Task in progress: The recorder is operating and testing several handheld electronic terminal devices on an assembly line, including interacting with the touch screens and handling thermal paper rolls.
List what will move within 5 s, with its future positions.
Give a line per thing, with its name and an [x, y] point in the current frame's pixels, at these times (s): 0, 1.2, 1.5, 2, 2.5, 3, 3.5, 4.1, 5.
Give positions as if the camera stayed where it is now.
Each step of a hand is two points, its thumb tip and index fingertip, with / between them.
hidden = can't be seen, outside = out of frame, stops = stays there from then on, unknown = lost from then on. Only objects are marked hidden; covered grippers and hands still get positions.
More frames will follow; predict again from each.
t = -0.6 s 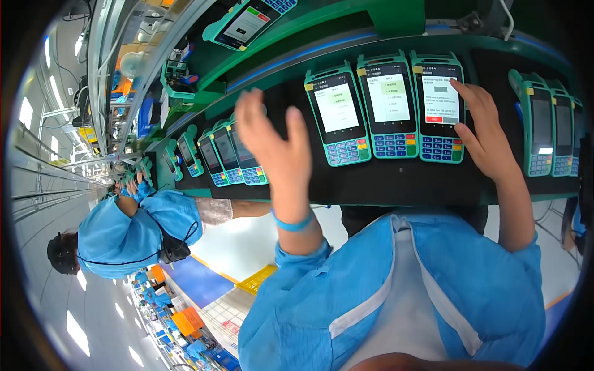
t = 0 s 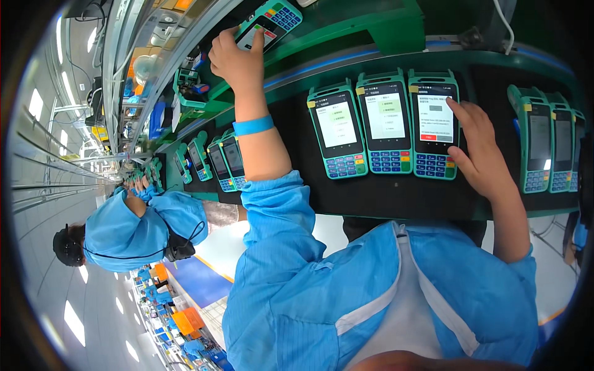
black foam tray with three green terminals: [388, 144] [388, 144] [388, 144] [388, 144] [388, 144] [388, 144] [388, 144] [381, 151] [476, 127]
black foam tray with three green terminals: [230, 167] [230, 167] [230, 167] [230, 167] [230, 167] [230, 167] [230, 167] [243, 169] [263, 162]
left hand: [263, 33]/[236, 31] [333, 196]/[319, 174] [342, 199]/[319, 174] [337, 218]/[323, 191] [326, 213]/[322, 188] [322, 209]/[321, 199] [308, 208]/[301, 192] [290, 202]/[292, 185] [328, 188]/[323, 176]
right hand: [450, 148]/[452, 104] [455, 144]/[457, 97] [453, 143]/[454, 99] [446, 149]/[447, 104] [446, 159]/[450, 120] [447, 162]/[450, 124] [472, 155]/[479, 128] [468, 151]/[465, 145] [543, 133]/[540, 131]

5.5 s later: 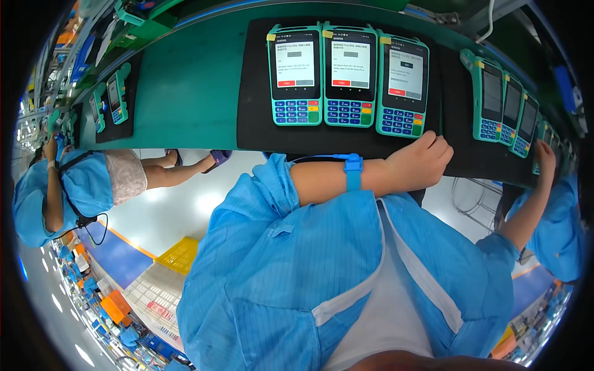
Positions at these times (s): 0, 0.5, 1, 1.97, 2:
black foam tray with three green terminals: [345, 91] [333, 87] stops
left hand: [437, 161]/[435, 153] [302, 109]/[309, 93] [270, 105]/[274, 86] [266, 78]/[265, 49] [264, 79]/[263, 49]
right hand: [540, 142]/[538, 141] [417, 117]/[412, 90] [350, 116]/[346, 86] [354, 83]/[356, 39] [360, 90]/[365, 43]

